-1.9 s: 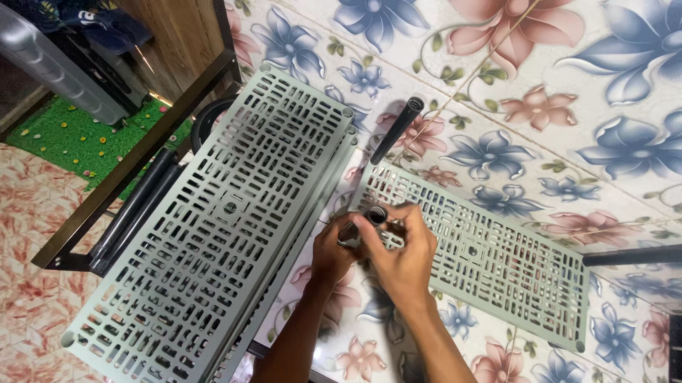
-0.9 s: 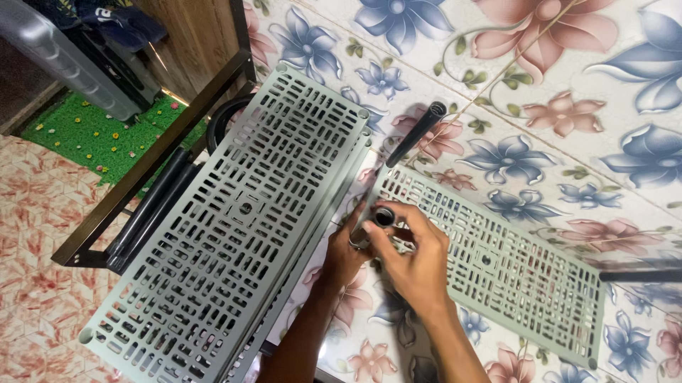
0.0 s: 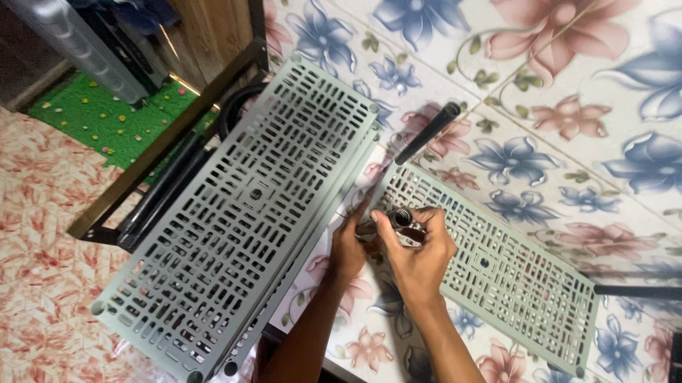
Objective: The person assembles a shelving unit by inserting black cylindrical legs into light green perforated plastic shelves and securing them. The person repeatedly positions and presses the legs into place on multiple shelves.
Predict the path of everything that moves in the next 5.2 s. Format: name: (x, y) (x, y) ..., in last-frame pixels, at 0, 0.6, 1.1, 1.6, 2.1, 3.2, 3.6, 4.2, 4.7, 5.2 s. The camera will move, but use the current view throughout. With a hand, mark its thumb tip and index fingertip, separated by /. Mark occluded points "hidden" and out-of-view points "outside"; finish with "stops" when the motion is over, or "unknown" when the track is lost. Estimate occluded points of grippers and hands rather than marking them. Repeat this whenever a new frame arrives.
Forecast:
black cylindrical leg: (168, 200) (168, 200) (168, 200) (140, 185) (376, 294) (541, 361) outside outside outside outside
left hand: (377, 239)/(366, 197) (212, 257)/(218, 246) (86, 255)/(63, 244) (55, 251)/(10, 230) (307, 320)/(271, 273) (537, 364)/(522, 308) outside/(601, 375) outside/(627, 375) outside/(615, 379) outside/(612, 378)
right hand: (379, 216)/(410, 219) (315, 287)/(316, 267) (166, 154)/(172, 125) (110, 145)/(118, 110) (427, 331)/(448, 311) outside outside outside outside outside

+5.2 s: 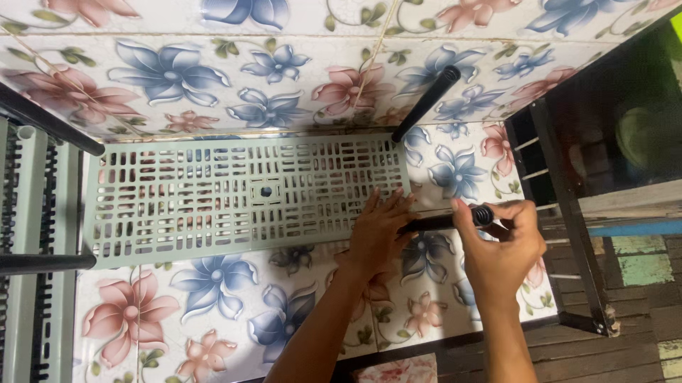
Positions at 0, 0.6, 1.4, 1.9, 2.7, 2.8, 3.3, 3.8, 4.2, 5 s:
black cylindrical leg: (448, 221) (442, 220) (439, 219) (443, 221) (444, 219) (446, 218) (443, 219) (443, 218) (439, 220) (462, 218)
left hand: (415, 235)/(416, 218) (414, 234)/(416, 217) (414, 234)/(415, 218) (413, 235)/(417, 217) (413, 234)/(417, 215) (413, 232)/(418, 214) (414, 234)/(417, 215) (413, 235)/(416, 214) (412, 236)/(414, 215) (183, 239)/(148, 199)
right hand: (459, 202)/(484, 205) (464, 215)/(482, 202) (467, 216)/(477, 190) (462, 216)/(471, 192) (461, 215)/(474, 197) (461, 210)/(484, 204) (458, 208)/(482, 206) (455, 209)/(482, 206) (450, 214)/(464, 207) (356, 265)/(376, 234)

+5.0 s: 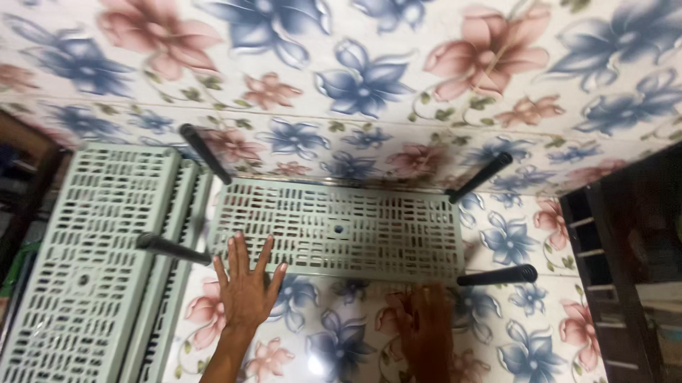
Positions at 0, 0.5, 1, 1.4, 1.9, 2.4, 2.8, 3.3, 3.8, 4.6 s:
light green perforated plastic shelf: (83, 280) (83, 280) (83, 280) (83, 280) (78, 285) outside (24, 293) (361, 217) (367, 189) (352, 180)
left hand: (284, 267)/(268, 235) (257, 293)/(231, 253) (231, 346)/(221, 302) outside outside outside outside (213, 339)/(199, 235) (180, 267)/(192, 209) (172, 246)/(162, 186)
right hand: (407, 312)/(426, 288) (391, 302)/(419, 272) (278, 313)/(298, 275) (108, 372)/(140, 326) (92, 357)/(130, 323) outside/(40, 356) outside/(45, 367) (375, 315)/(362, 285) (372, 260)/(360, 244) (353, 243)/(342, 225)

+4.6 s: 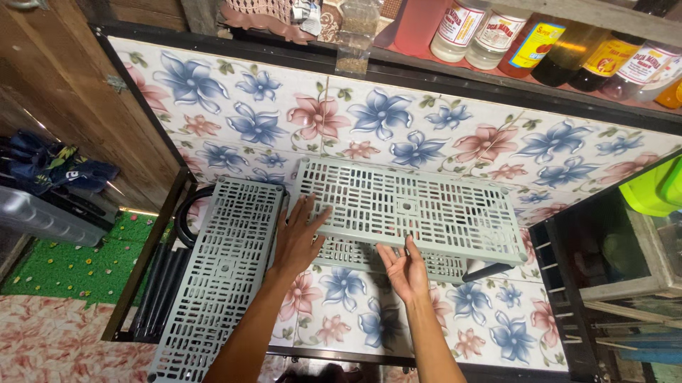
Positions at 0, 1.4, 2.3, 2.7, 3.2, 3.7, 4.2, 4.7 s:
left hand: (323, 236)/(330, 206) (330, 240)/(327, 203) (394, 253)/(411, 232) (395, 251)/(413, 230) (336, 222)/(324, 199) (322, 223)/(302, 201) (319, 200)/(299, 176) (303, 194)/(294, 170)
right hand: (410, 239)/(401, 230) (486, 277)/(480, 268) (519, 258)/(523, 249) (494, 223)/(505, 207) (488, 221)/(500, 205) (492, 213)/(505, 197) (403, 190)/(415, 172) (311, 185)/(310, 164)

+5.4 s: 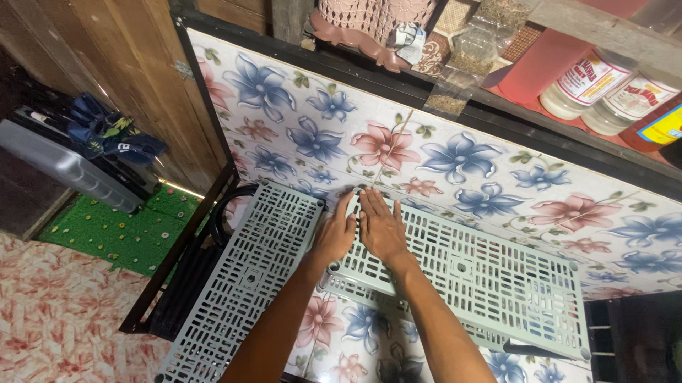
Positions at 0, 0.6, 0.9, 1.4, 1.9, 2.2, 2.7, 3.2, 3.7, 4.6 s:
light green perforated plastic shelf: (460, 267) (462, 265) (462, 266) (463, 267) (451, 270) (439, 266) (435, 264) (431, 265) (444, 263) (450, 265)
left hand: (351, 219)/(346, 197) (355, 199)/(353, 185) (357, 196)/(353, 181) (358, 202)/(355, 182) (448, 250)/(441, 222) (527, 292)/(529, 262) (557, 295)/(567, 270) (553, 298)/(560, 271) (555, 330)/(555, 295) outside/(588, 350)
right hand: (363, 215)/(364, 192) (363, 214)/(363, 191) (364, 215)/(363, 192) (382, 225)/(385, 201) (525, 275)/(536, 255) (567, 298)/(581, 281) (569, 299)/(578, 279) (563, 301)/(574, 279) (575, 309)/(586, 289) outside/(592, 350)

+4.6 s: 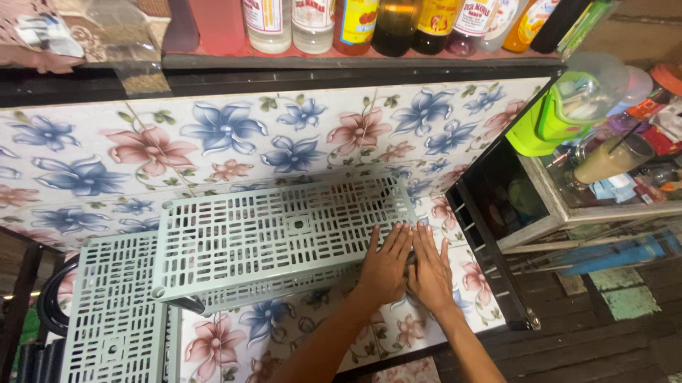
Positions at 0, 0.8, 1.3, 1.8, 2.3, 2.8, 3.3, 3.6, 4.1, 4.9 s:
light green perforated plastic shelf: (298, 224) (310, 216) (309, 217) (312, 219) (310, 223) (314, 223) (309, 209) stops
left hand: (404, 272)/(410, 231) (227, 310)/(203, 272) (191, 323)/(166, 286) (211, 317)/(166, 284) (222, 248)/(191, 222) (233, 241)/(196, 214) (270, 227)/(246, 201) (267, 241)/(257, 215) (162, 306)/(132, 290) outside
right hand: (415, 266)/(418, 229) (263, 313)/(247, 269) (199, 324)/(173, 289) (289, 251)/(292, 226) (381, 196)/(388, 178) (380, 190)/(391, 169) (309, 209)/(317, 183) (279, 224)/(282, 197) (190, 271)/(194, 239) (87, 363)/(60, 343)

